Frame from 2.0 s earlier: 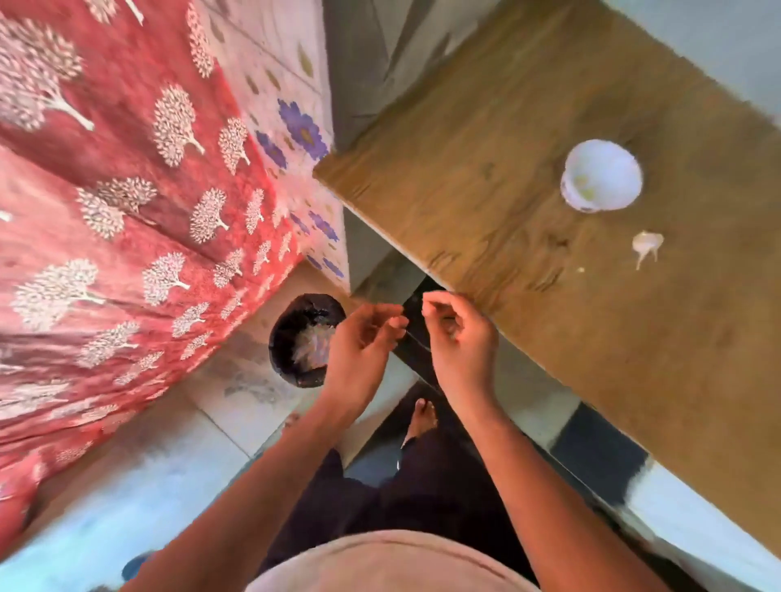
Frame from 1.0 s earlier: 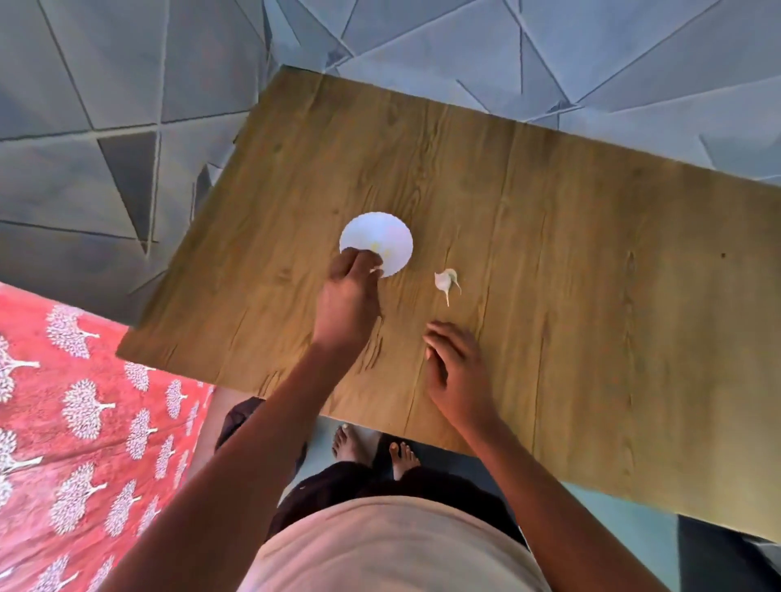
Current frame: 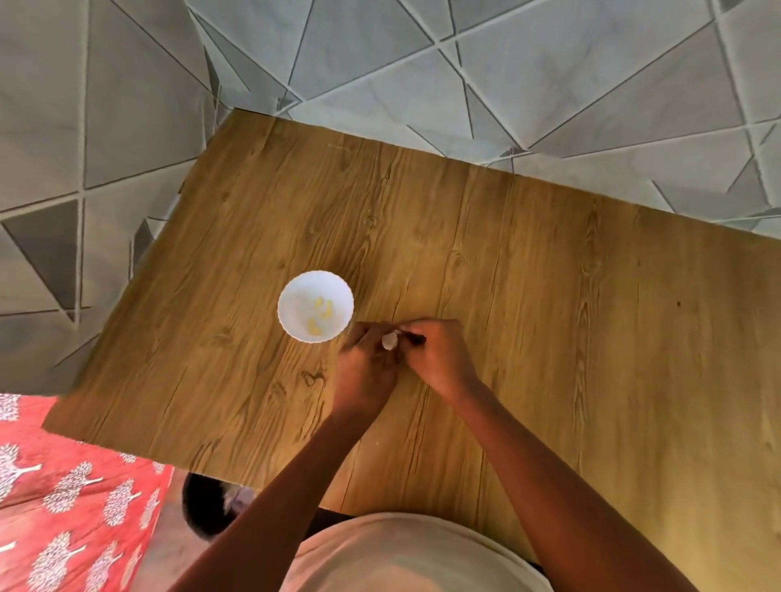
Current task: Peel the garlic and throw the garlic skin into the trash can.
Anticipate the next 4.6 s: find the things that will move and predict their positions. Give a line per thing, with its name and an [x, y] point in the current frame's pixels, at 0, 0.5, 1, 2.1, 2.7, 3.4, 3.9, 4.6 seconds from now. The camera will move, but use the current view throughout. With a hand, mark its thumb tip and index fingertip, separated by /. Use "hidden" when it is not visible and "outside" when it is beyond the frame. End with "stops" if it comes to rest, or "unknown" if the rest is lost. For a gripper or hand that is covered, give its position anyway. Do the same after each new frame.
garlic clove: hidden hidden [418, 342] [396, 396] [391, 391] [387, 394] [389, 406] [394, 412]
left hand: [388, 349]/[395, 329] [394, 361]/[401, 344] [391, 349]/[394, 335] [364, 399]/[363, 366] [377, 406]/[383, 385] [382, 395]/[390, 396] [377, 404]/[387, 408] [377, 412]/[390, 414]
right hand: [401, 336]/[392, 325] [401, 351]/[405, 347] [398, 340]/[400, 334] [390, 395]/[399, 393] [392, 392]/[397, 388] [410, 395]/[401, 392] [404, 408]/[394, 407] [401, 416]/[399, 420]

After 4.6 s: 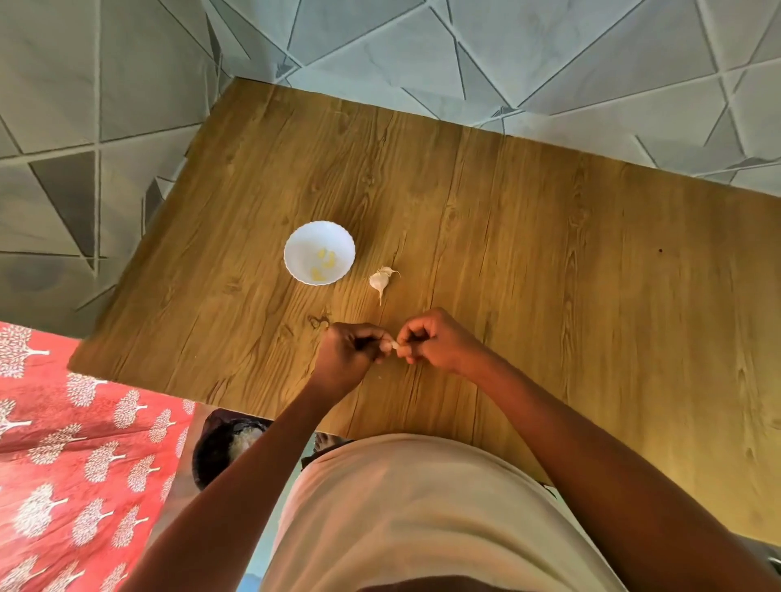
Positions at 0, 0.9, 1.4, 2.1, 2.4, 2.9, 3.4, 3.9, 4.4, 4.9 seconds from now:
left hand: [378, 348]/[391, 347] [385, 338]/[386, 343] [384, 336]/[392, 328] [390, 339]/[388, 339] [383, 343]/[384, 348] [374, 339]/[375, 348] [364, 344]/[373, 337] [381, 338]/[382, 329] stops
right hand: [401, 350]/[399, 351] [399, 340]/[393, 328] [403, 330]/[400, 324] [396, 340]/[396, 334] [393, 345]/[393, 340] [396, 346]/[393, 339] [399, 338]/[397, 331] [395, 340]/[393, 332] [397, 352]/[395, 327] [401, 336]/[391, 331]

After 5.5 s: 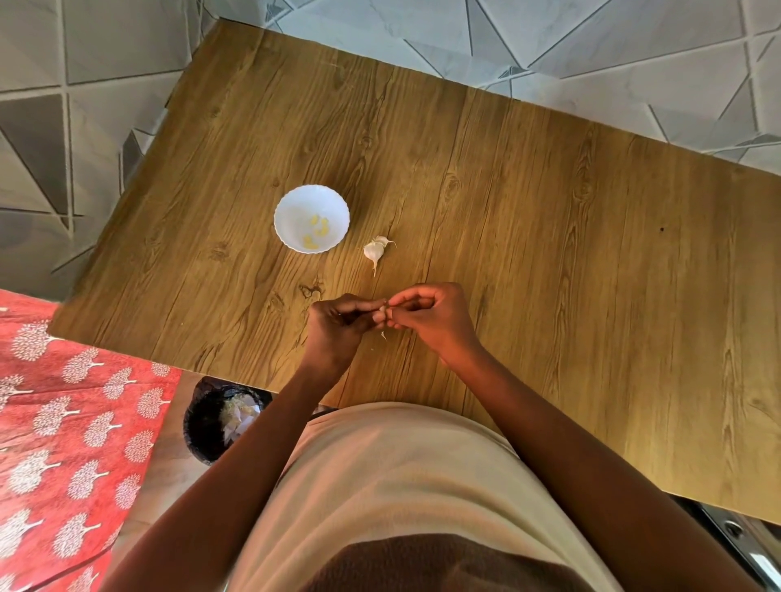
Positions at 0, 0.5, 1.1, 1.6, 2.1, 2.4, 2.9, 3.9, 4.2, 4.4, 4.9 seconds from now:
garlic skin scraps: hidden hidden hidden hidden hidden hidden hidden [397, 311] [409, 339] stops
right hand: [387, 312]/[392, 303] [389, 310]/[393, 297] [389, 309]/[393, 298] [393, 307]/[397, 296] [391, 308]/[397, 298] [391, 312]/[398, 302] [394, 314]/[402, 303] [402, 313]/[408, 306] [400, 324]/[405, 318] [413, 312]/[397, 307] [395, 310]/[397, 296]

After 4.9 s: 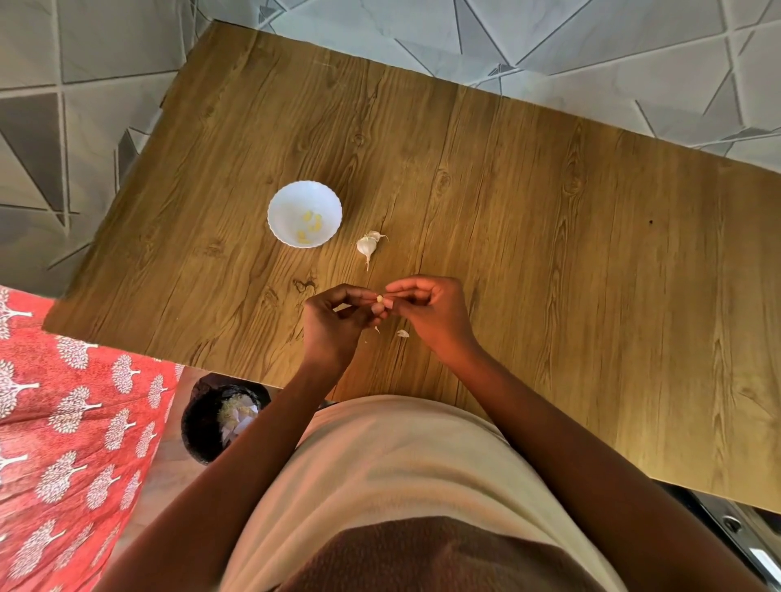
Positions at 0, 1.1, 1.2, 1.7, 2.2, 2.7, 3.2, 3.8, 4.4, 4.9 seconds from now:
garlic clove: [379, 299] [384, 300] [383, 300] [379, 301] [318, 294] stops
garlic skin scraps: [402, 333] [402, 333] [402, 333] [402, 333] [402, 333] [402, 333] [402, 333] [370, 326] [336, 318] [314, 325]
left hand: [379, 310]/[376, 302] [378, 310]/[379, 292] [376, 308]/[381, 291] [373, 306]/[376, 294] [315, 301]/[321, 288] [313, 333]/[313, 322] [327, 339]/[329, 331] [323, 333]/[327, 322] [322, 289]/[377, 288] [296, 290]/[343, 291]
right hand: [388, 302]/[389, 288] [389, 303]/[394, 293] [388, 303]/[394, 292] [391, 300]/[398, 290] [395, 311]/[389, 305] [376, 317]/[356, 297] [415, 333]/[423, 305] [370, 416]/[377, 364] [349, 318]/[330, 316] [363, 329]/[371, 308]

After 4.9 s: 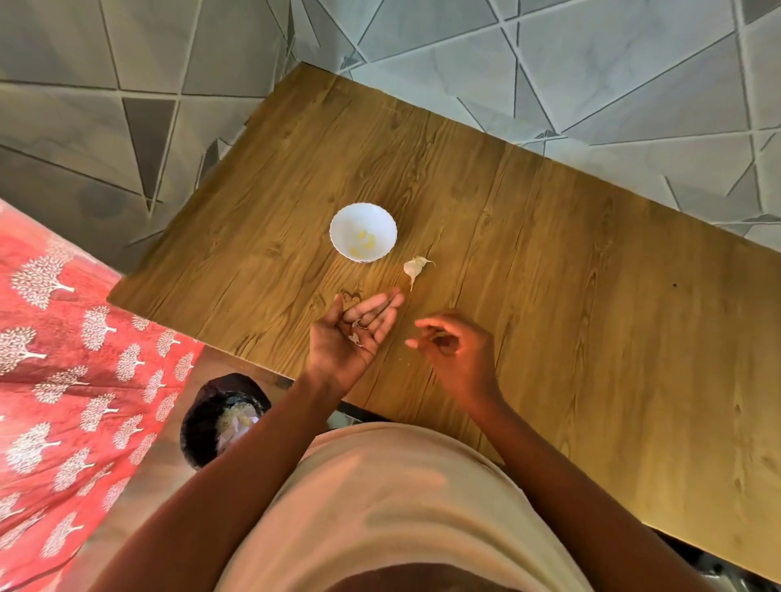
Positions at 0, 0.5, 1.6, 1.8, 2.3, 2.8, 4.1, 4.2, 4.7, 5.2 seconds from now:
garlic skin scraps: [355, 334] [341, 346] [338, 351] [342, 353] [326, 366] [327, 368] [204, 417] [209, 413] hidden hidden
left hand: [348, 297]/[394, 304] [332, 305]/[378, 310] [330, 311]/[377, 319] [334, 310]/[378, 320] [308, 331]/[359, 328] [306, 333]/[357, 328] [166, 432]/[195, 409] [174, 431]/[199, 413] [188, 437]/[213, 422] [199, 429]/[212, 418]
right hand: [410, 341]/[419, 322] [409, 354]/[410, 331] [412, 349]/[407, 350] [423, 345]/[417, 339] [403, 358]/[401, 349] [414, 348]/[406, 340] [194, 428]/[187, 430] [203, 430]/[199, 429] [205, 427]/[207, 417] [203, 436]/[194, 430]

